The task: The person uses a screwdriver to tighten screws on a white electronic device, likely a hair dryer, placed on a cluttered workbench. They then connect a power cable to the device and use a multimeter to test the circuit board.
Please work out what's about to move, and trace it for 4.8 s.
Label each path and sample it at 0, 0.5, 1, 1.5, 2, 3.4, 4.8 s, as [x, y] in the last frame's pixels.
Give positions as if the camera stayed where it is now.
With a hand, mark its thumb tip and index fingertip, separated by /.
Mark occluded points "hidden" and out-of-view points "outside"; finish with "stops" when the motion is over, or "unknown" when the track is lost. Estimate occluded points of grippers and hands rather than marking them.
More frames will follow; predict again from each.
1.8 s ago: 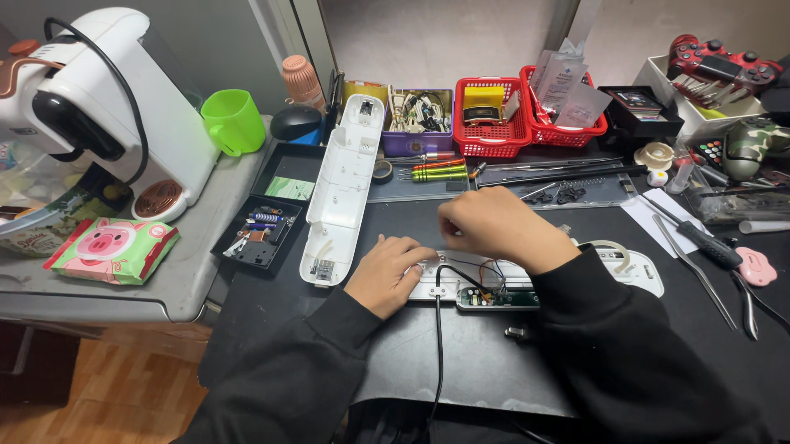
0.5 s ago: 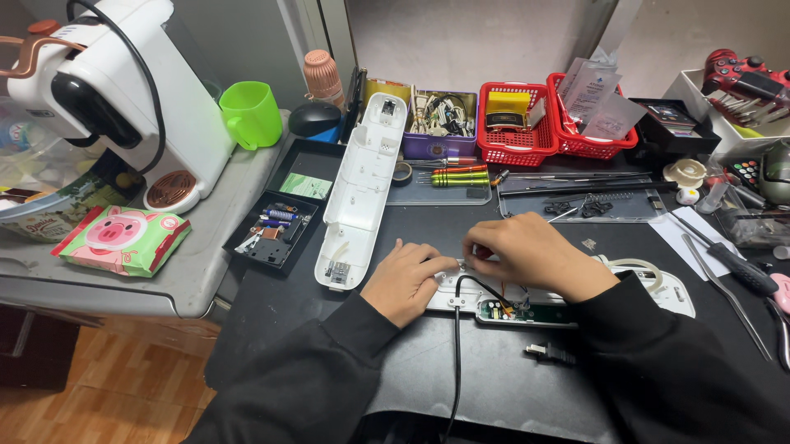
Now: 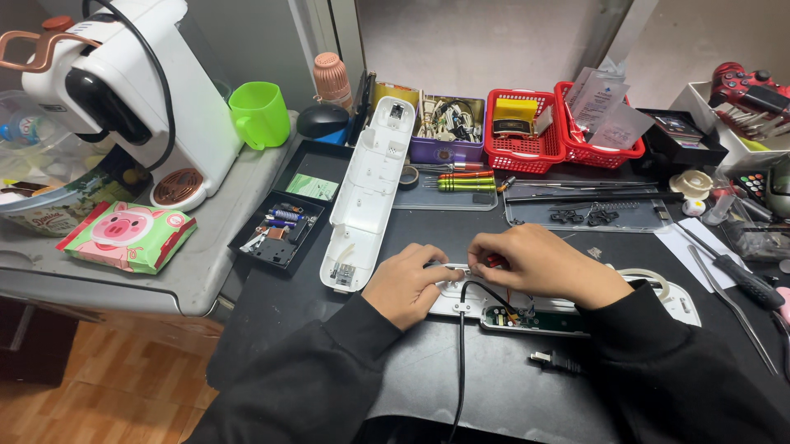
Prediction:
red-handled screwdriver: [495, 260] [490, 262] [494, 260] [491, 262] [488, 264] [493, 257] [529, 257]
right hand: [478, 269]/[479, 268] [481, 270]/[477, 266] [483, 268]/[480, 265] [481, 269]/[477, 266] [479, 270]/[477, 267] [483, 261]/[477, 260] [530, 257]/[528, 251]

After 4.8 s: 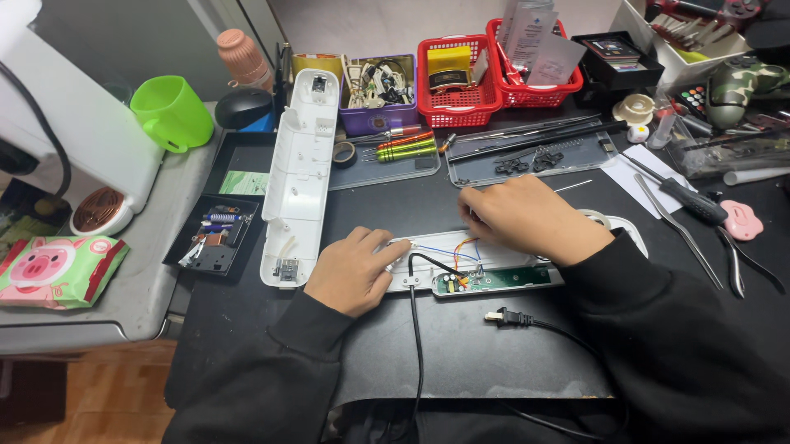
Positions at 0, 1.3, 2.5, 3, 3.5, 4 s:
right hand: [476, 217]/[474, 211] [424, 239]/[419, 232] [415, 230]/[431, 246] [415, 224]/[442, 251] [408, 212]/[436, 251] [414, 211]/[426, 250]

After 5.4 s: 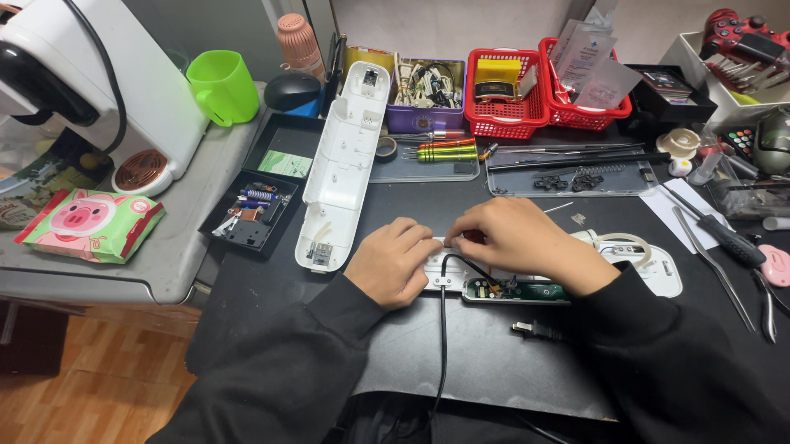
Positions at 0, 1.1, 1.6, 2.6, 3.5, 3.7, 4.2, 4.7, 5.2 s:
red-handled screwdriver: [472, 237] [474, 221] [479, 183] [476, 184] [448, 194] [450, 191] [459, 195] [453, 200] [453, 205]
left hand: [419, 266]/[438, 249] [421, 264]/[442, 249] [422, 263]/[441, 249] [421, 263]/[442, 249] [416, 259]/[437, 247] [421, 254]/[442, 235] [409, 224]/[434, 227] [410, 228]/[438, 229] [415, 230]/[440, 232]
right hand: [459, 242]/[454, 245] [469, 228]/[449, 220] [476, 188]/[478, 149] [473, 188]/[471, 157] [452, 194]/[421, 177] [450, 185]/[422, 174] [456, 188]/[433, 172] [454, 191]/[422, 170] [447, 200]/[418, 183]

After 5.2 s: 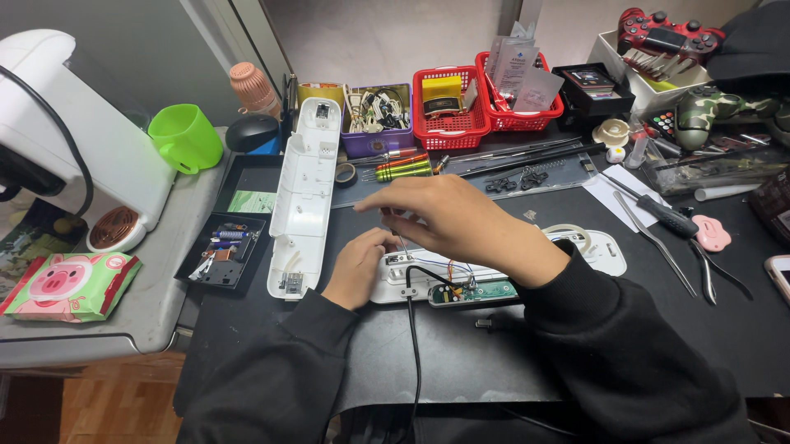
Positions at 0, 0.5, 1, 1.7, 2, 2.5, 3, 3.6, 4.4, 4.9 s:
right hand: [389, 218]/[360, 206] [379, 214]/[367, 199] [392, 218]/[366, 205] [394, 219]/[369, 209] [391, 218]/[367, 212] [387, 220]/[377, 214] [395, 219]/[371, 205] [396, 219]/[365, 199] [388, 226]/[369, 208] [395, 226]/[372, 205]

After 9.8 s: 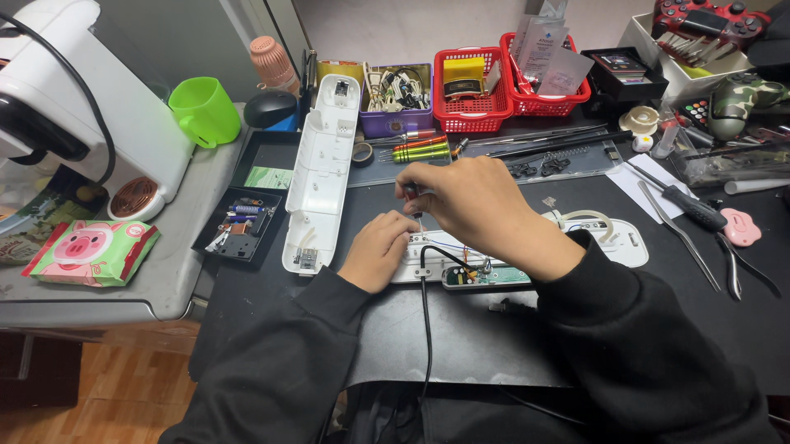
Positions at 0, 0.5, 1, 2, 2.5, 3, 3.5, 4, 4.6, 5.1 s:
red-handled screwdriver: [412, 196] [412, 197] [417, 195] [557, 129] [632, 196] [620, 203] stops
long metal tweezers: [681, 236] [681, 236] [681, 236] [681, 236] [681, 236] [681, 236] [681, 236] [668, 168] [715, 209] [596, 257]
left hand: [405, 231]/[422, 232] [403, 231]/[420, 232] [404, 231]/[423, 233] [418, 241]/[433, 241] [421, 244]/[435, 241] [420, 242]/[433, 240] [419, 240]/[433, 240] [418, 240]/[433, 242] [439, 295]/[440, 234] [442, 287]/[441, 230]
right hand: [407, 204]/[405, 190] [409, 212]/[410, 186] [415, 203]/[415, 178] [535, 118]/[547, 93] [623, 181]/[624, 182] [635, 194]/[637, 191] [659, 216]/[683, 201] [665, 200]/[674, 205] [664, 234]/[683, 227] [555, 272]/[588, 279]

